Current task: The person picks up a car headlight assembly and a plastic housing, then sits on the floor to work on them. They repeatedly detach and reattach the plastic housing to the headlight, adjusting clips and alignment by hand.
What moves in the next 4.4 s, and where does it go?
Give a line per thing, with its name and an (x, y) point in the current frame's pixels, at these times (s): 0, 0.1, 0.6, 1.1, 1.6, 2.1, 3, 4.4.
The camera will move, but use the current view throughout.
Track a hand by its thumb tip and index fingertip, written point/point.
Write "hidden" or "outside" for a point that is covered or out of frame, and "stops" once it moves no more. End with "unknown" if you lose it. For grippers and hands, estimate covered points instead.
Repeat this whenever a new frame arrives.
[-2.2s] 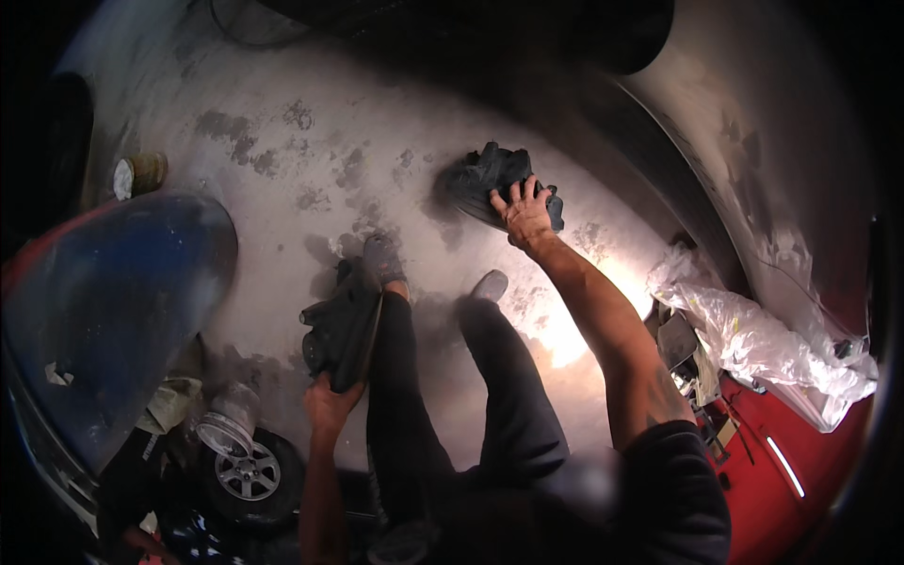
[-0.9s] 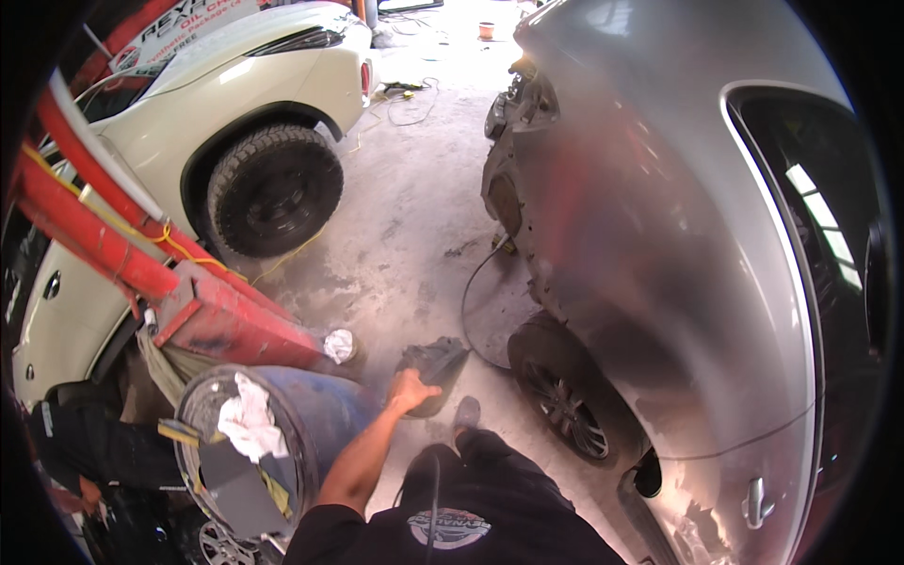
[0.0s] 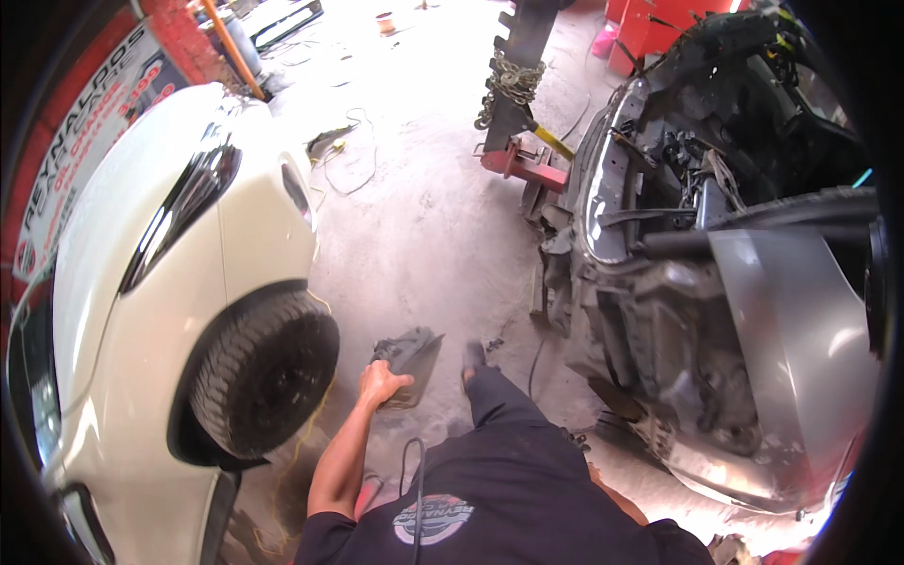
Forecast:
yellowed-lens car headlight assembly: (407, 362) (398, 325) (366, 167) (350, 104) (331, 78) (321, 68) (338, 10) (371, 40)
clear-lens headlight with black housing: hidden hidden hidden hidden hidden (423, 51) (389, 29) (396, 37)
left hand: (411, 380)/(390, 376) (400, 345)/(380, 342) (366, 186)/(352, 192) (353, 116)/(342, 123) (332, 93)/(321, 103) (325, 78)/(315, 89) (333, 21)/(325, 26) (351, 49)/(351, 52)

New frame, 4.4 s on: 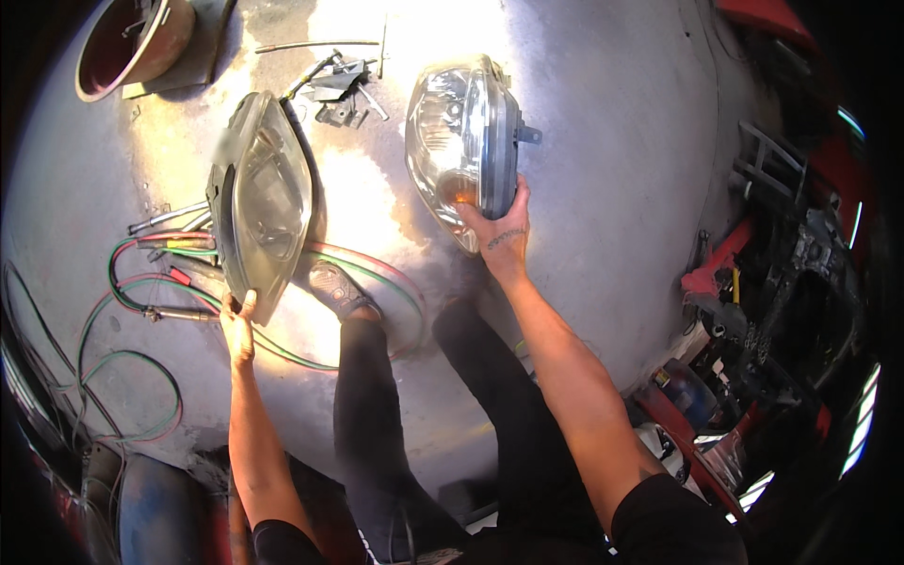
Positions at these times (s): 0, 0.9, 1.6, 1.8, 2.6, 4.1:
clear-lens headlight with black housing: (463, 148) (430, 162) (429, 157) (404, 170) (405, 169) (397, 166)
left hand: (250, 292)/(243, 284) (459, 446)/(440, 422) (439, 219)/(371, 189) (391, 210)/(341, 182) (398, 220)/(345, 183) (397, 227)/(381, 223)
right hand: (461, 206)/(511, 171) (410, 252)/(456, 199) (424, 261)/(448, 215) (455, 227)/(455, 199) (418, 205)/(400, 182) (419, 209)/(400, 184)

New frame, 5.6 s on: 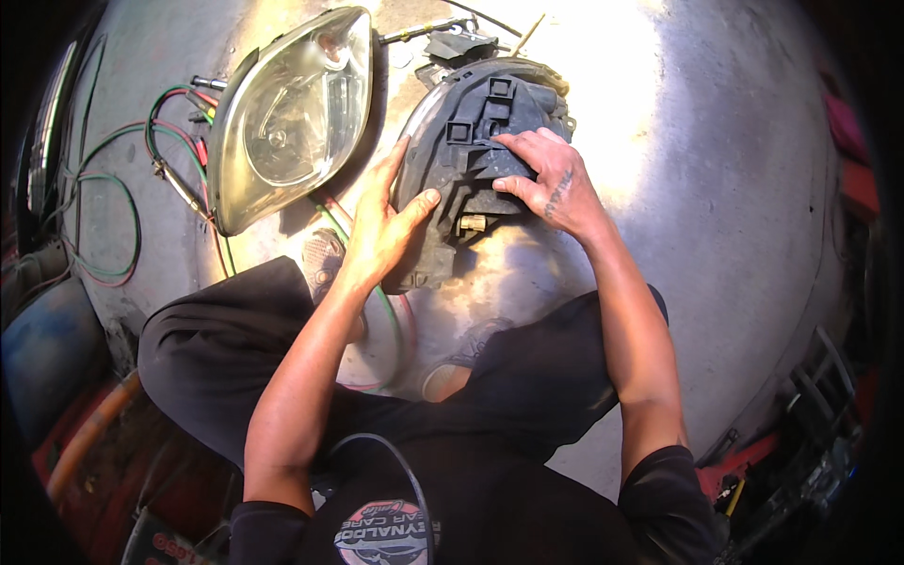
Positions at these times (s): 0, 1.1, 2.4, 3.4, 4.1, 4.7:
clear-lens headlight with black housing: (477, 155) (459, 151) (474, 151) (497, 148) (488, 160) (487, 178)
left hand: (442, 196)/(405, 138) (402, 151)/(387, 120) (421, 169)/(373, 133) (465, 223)/(442, 172) (424, 246)/(419, 224) (411, 273)/(408, 257)
right hand: (499, 187)/(502, 140) (453, 150)/(459, 109) (479, 172)/(483, 134) (495, 214)/(493, 170) (472, 243)/(471, 201) (473, 269)/(468, 244)

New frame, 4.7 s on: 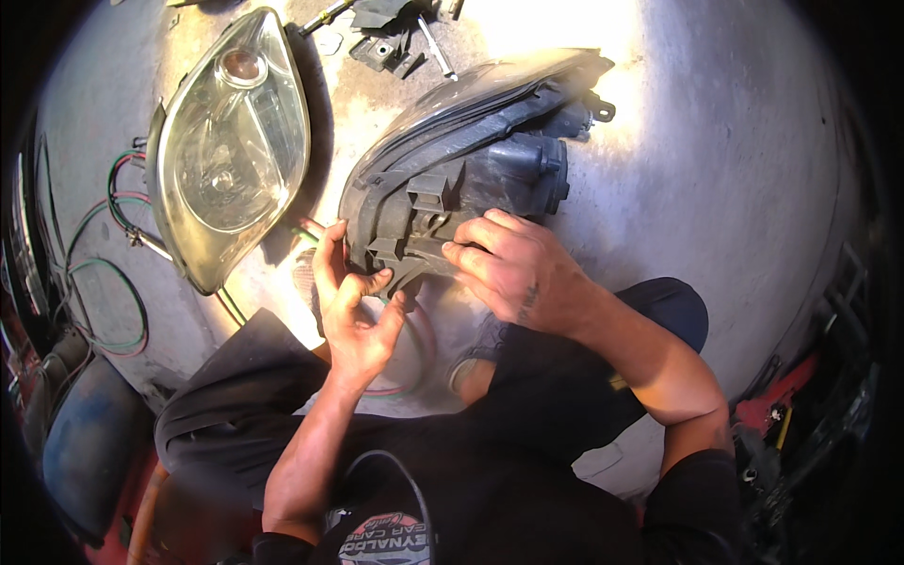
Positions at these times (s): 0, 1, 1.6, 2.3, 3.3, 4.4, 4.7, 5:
clear-lens headlight with black housing: (459, 162) (462, 135) (461, 121) (442, 126) (433, 121) (467, 177) (475, 183) (422, 159)
left hand: (399, 295)/(388, 283) (391, 237)/(370, 207) (385, 215)/(314, 150) (356, 207)/(300, 157) (356, 229)/(303, 175) (396, 243)/(378, 223) (388, 242)/(376, 224) (334, 238)/(335, 216)
right hand: (466, 280)/(452, 254) (510, 215)/(479, 159) (484, 195)/(459, 156) (586, 114)/(572, 90) (558, 76)/(558, 67) (572, 110)/(572, 83) (584, 115)/(572, 89) (714, 69)/(687, 41)

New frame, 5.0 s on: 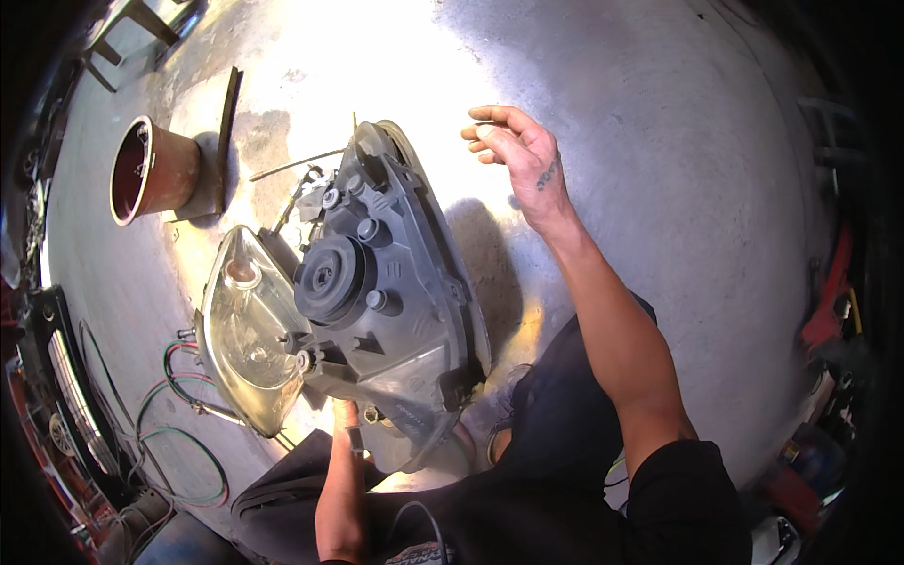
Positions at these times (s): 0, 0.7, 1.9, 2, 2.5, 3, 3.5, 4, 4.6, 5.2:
clear-lens headlight with black housing: (391, 297) (406, 318) (442, 319) (437, 323) (417, 335) (403, 352) (403, 355) (401, 355) (401, 362) (411, 366)
left hand: (348, 375)/(347, 360) (358, 378)/(366, 369) (424, 363)/(435, 360) (419, 363)/(428, 358) (354, 339)/(344, 325) (398, 346)/(384, 332) (390, 343)/(392, 331) (388, 339)/(391, 332) (386, 350)/(386, 357) (410, 354)/(410, 351)
right hand: (484, 129)/(470, 117) (422, 175)/(393, 162) (431, 191)/(423, 191) (420, 201)/(414, 200) (405, 228)/(405, 219) (375, 280)/(374, 249) (372, 273)/(375, 279) (363, 275)/(366, 274) (362, 275)/(372, 294) (379, 279)/(380, 297)

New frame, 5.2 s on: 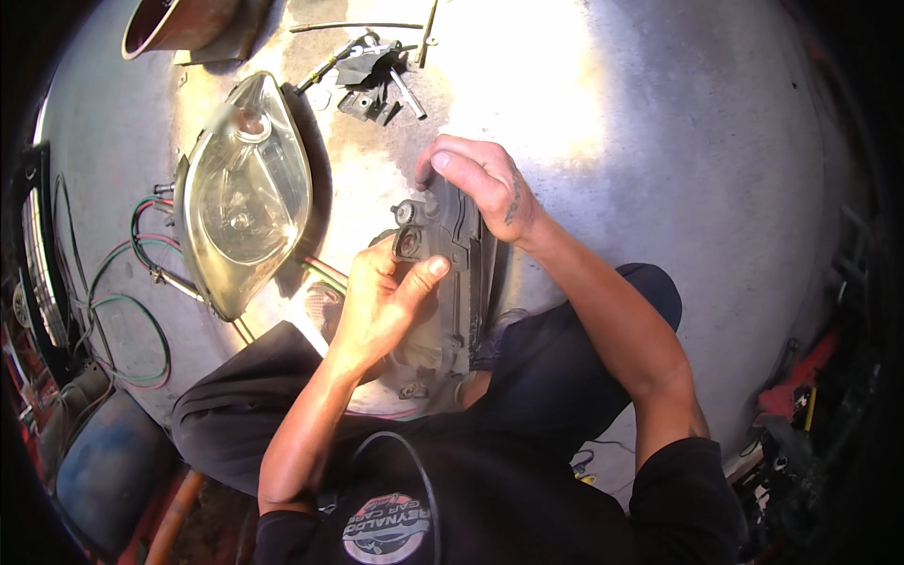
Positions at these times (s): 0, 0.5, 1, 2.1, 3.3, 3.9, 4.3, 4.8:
clear-lens headlight with black housing: (445, 275) (462, 268) (446, 270) (452, 256) (403, 232) (409, 235) (415, 233) (425, 238)
left hand: (449, 260)/(445, 257) (460, 265)/(458, 261) (442, 251)/(433, 263) (401, 241)/(413, 219) (260, 221)/(286, 202) (291, 221)/(322, 214) (301, 229)/(327, 224) (353, 259)/(368, 256)
right hand: (446, 159)/(429, 183) (471, 146)/(443, 184) (447, 142)/(434, 175) (462, 133)/(446, 166) (490, 101)/(476, 116) (510, 99)/(492, 113) stops

